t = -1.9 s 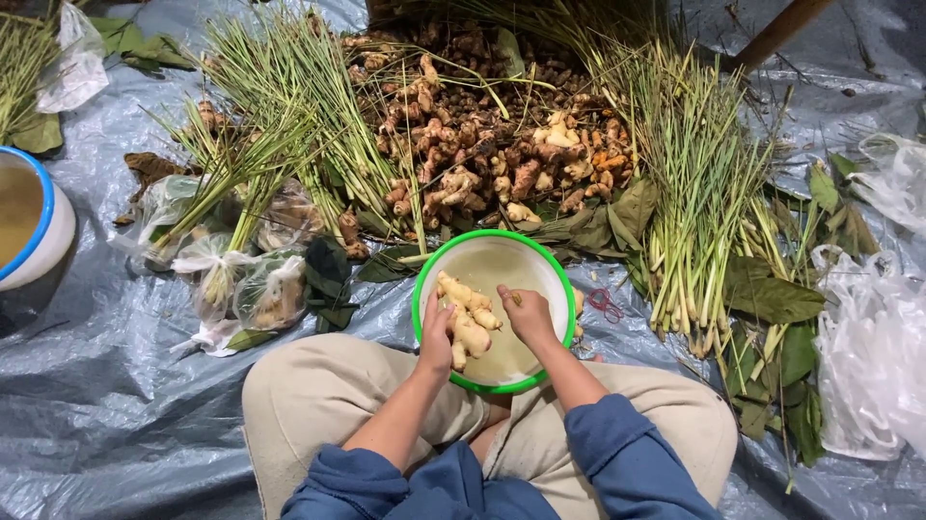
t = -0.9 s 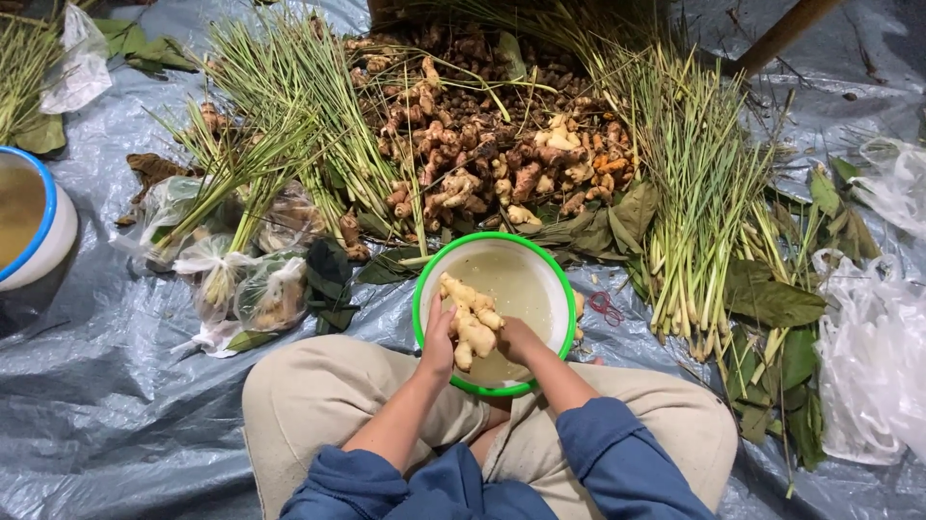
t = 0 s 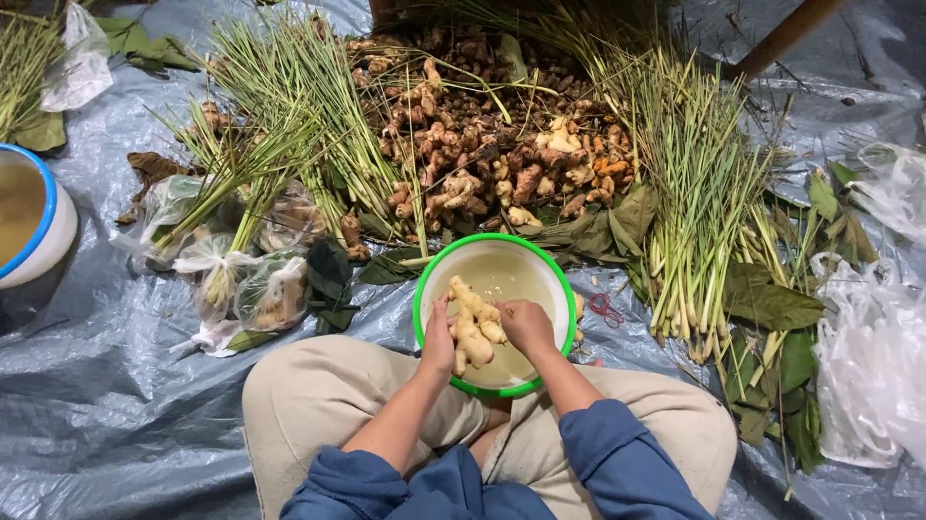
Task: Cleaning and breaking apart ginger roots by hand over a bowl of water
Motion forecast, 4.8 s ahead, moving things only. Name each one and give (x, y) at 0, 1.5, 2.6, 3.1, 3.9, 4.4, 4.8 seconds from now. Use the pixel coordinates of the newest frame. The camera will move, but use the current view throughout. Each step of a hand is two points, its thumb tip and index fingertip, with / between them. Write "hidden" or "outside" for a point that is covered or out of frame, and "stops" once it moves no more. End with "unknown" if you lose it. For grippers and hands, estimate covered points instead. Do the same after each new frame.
large branched ginger root: (473, 324) (476, 320) (474, 315) (474, 309) (480, 314) (491, 313) (475, 309)
worn yellow-green scrubbing pad: hidden (518, 302) (521, 303) (504, 300) (499, 301) (520, 288) (494, 310)
left hand: (432, 300)/(450, 293) (430, 300)/(449, 293) (475, 329)/(447, 292) (484, 333)/(461, 297) (489, 335)/(467, 299) (494, 342)/(475, 302) (485, 332)/(465, 297)
right hand: (495, 306)/(508, 330) (497, 301)/(513, 321) (525, 282)/(521, 313) (500, 315)/(496, 289) (496, 311)/(489, 293) (512, 288)/(515, 281) (484, 316)/(484, 302)

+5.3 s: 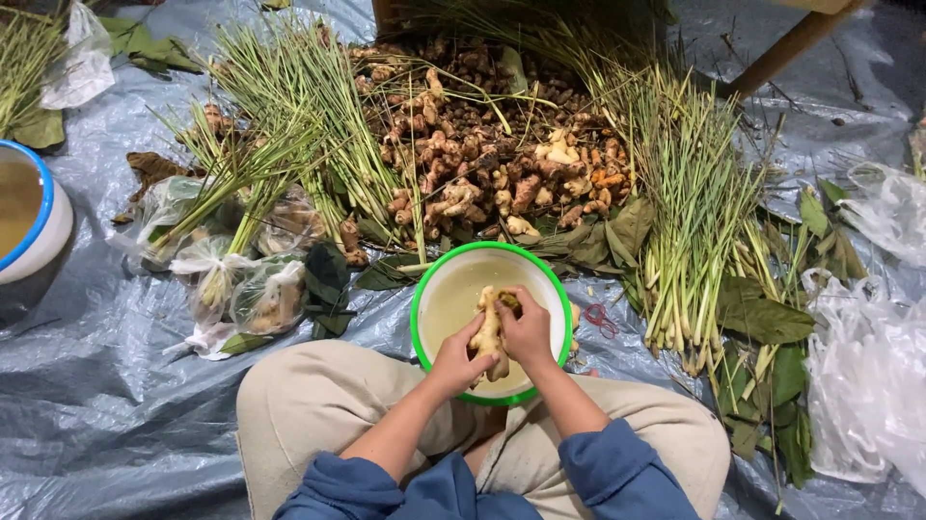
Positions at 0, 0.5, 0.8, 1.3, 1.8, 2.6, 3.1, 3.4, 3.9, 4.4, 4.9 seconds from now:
large branched ginger root: (489, 331) (494, 334) (493, 339) (489, 339) (499, 344) (486, 308) (488, 310) (478, 301) (484, 302) (503, 298) (496, 304)
worn yellow-green scrubbing pad: (508, 302) (529, 294) (515, 303) (506, 308) (521, 295) (518, 303) (536, 294) (524, 300) (531, 297) (562, 285) (551, 290)
left hand: (497, 357)/(483, 313) (481, 357)/(484, 316) (481, 360)/(488, 318) (484, 357)/(486, 318) (486, 367)/(492, 326) (471, 337)/(487, 298) (466, 322)/(491, 309) (465, 316)/(481, 305) (481, 321)/(494, 317) (432, 306)/(448, 318) (482, 329)/(469, 297)
right hand: (498, 304)/(498, 295) (518, 291)/(518, 286) (496, 307)/(505, 296) (491, 312)/(495, 304) (507, 293)/(510, 292) (506, 297)/(507, 295) (529, 290)/(528, 291) (511, 297)/(512, 299) (520, 293)/(524, 293) (553, 283)/(558, 282) (536, 282)/(542, 282)

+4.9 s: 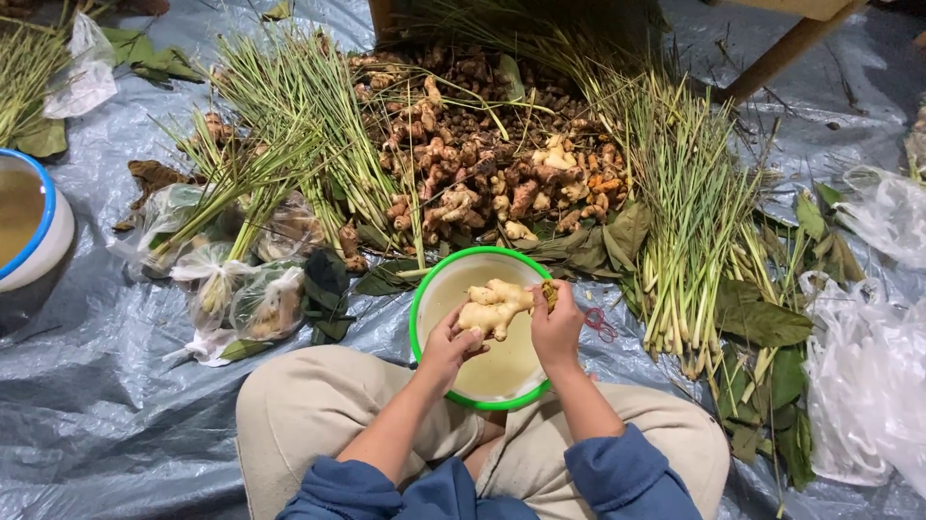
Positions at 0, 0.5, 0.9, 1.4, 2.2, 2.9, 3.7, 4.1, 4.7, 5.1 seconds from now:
large branched ginger root: (493, 308) (479, 308) (475, 318) (487, 322) (491, 332) (480, 320) stops
worn yellow-green scrubbing pad: (548, 293) (551, 292) (491, 318) (530, 295) (527, 292) (502, 313) (505, 312) (526, 303) (511, 301) (530, 300)
left hand: (480, 333)/(467, 301) (469, 321)/(460, 321) (482, 338)/(465, 322) (485, 341)/(469, 318) (491, 354)/(478, 327) (478, 336)/(466, 309) (473, 339)/(463, 315) (473, 334)/(463, 314) (477, 336)/(466, 312) (449, 312)/(481, 319)
right hand: (533, 285)/(539, 286) (540, 288)/(539, 276) (479, 317)/(487, 314) (513, 293)/(515, 290) (517, 291)/(521, 290) (487, 315)/(494, 310) (494, 322)/(491, 292) (518, 307)/(512, 295) (491, 299)/(501, 298) (512, 291)/(520, 303)

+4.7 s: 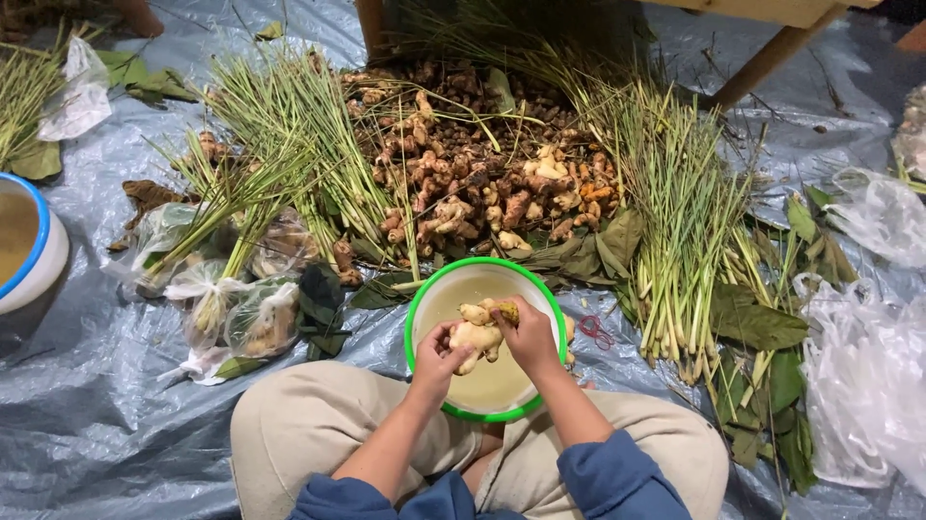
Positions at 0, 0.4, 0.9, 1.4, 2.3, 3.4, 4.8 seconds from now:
large branched ginger root: (479, 331) (481, 331) (482, 330) (474, 324) (470, 319) (476, 324) (595, 312)
worn yellow-green scrubbing pad: (506, 311) (525, 310) (533, 310) (493, 326) (484, 336) (492, 330) (606, 285)
left hand: (474, 346)/(462, 322) (445, 323)/(477, 329) (459, 332)/(479, 334) (488, 368)/(468, 316) (483, 368)/(456, 308) (486, 369)/(454, 304) (472, 363)/(450, 311)
right hand: (487, 309)/(496, 308) (507, 301)/(516, 313) (512, 299)/(504, 304) (482, 334)/(478, 304) (470, 336)/(467, 331) (474, 327)/(477, 322) (600, 296)/(594, 284)

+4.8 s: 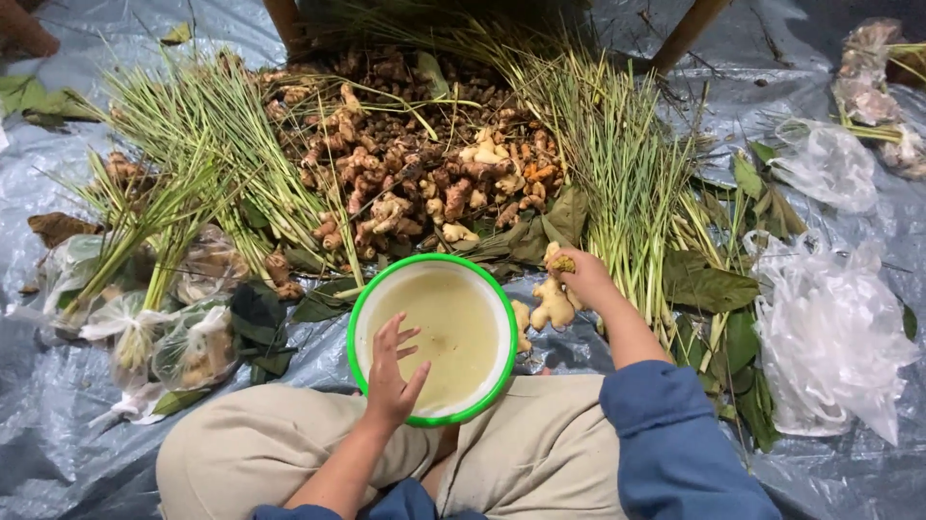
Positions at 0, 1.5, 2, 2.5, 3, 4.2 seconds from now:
large branched ginger root: (551, 295) (534, 336) (529, 328) stops
small pale ginger root: (459, 234) (459, 234) (459, 234) (454, 241) hidden (426, 364)
worn yellow-green scrubbing pad: (561, 264) (530, 299) (526, 252) (466, 241) (456, 241) (483, 335)
left hand: (428, 365)/(398, 315) (427, 367)/(404, 320) (432, 370)/(411, 322) (433, 367)/(412, 319) (434, 366)/(413, 318) (433, 358)/(434, 339)
right hand: (556, 276)/(549, 265) (528, 314)/(522, 311) (530, 263)/(525, 250) (458, 251)/(474, 243) (455, 249)/(473, 244) (459, 337)/(454, 331)

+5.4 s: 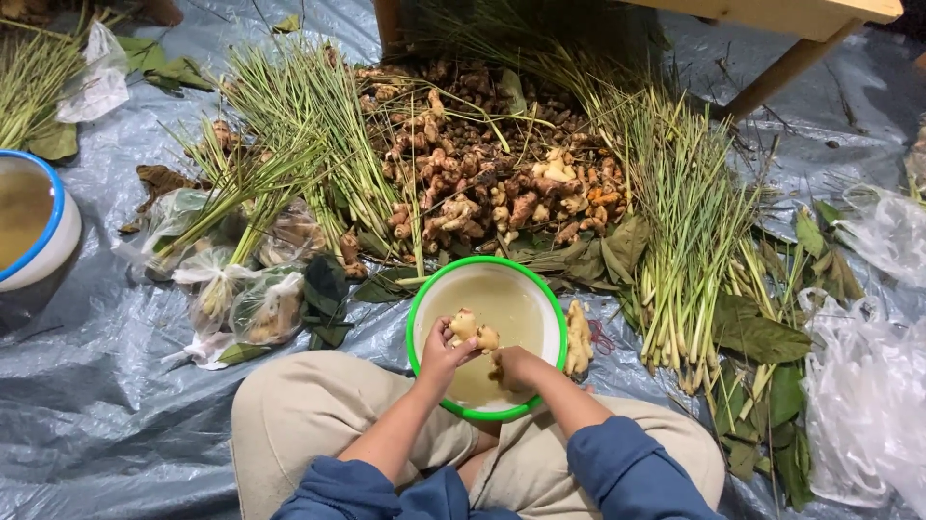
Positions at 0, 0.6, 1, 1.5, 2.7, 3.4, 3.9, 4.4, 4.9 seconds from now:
worn yellow-green scrubbing pad: (499, 374) (509, 335) (512, 321) hidden (515, 318) (503, 328) stops
left hand: (476, 339)/(458, 321) (468, 332)/(450, 317) (470, 331)/(451, 316) (471, 331)/(453, 317) (477, 336)/(459, 313) (484, 341)/(465, 320) (493, 349)/(471, 328) (482, 341)/(461, 324) (487, 347)/(464, 331)
right hand: (505, 387)/(497, 374) (498, 337)/(499, 313) (508, 304)/(503, 324) (512, 304)/(516, 336) (512, 314)/(519, 303) (486, 332)/(492, 320) (493, 320)/(498, 325) (504, 312)/(504, 322) (489, 322)/(500, 325)

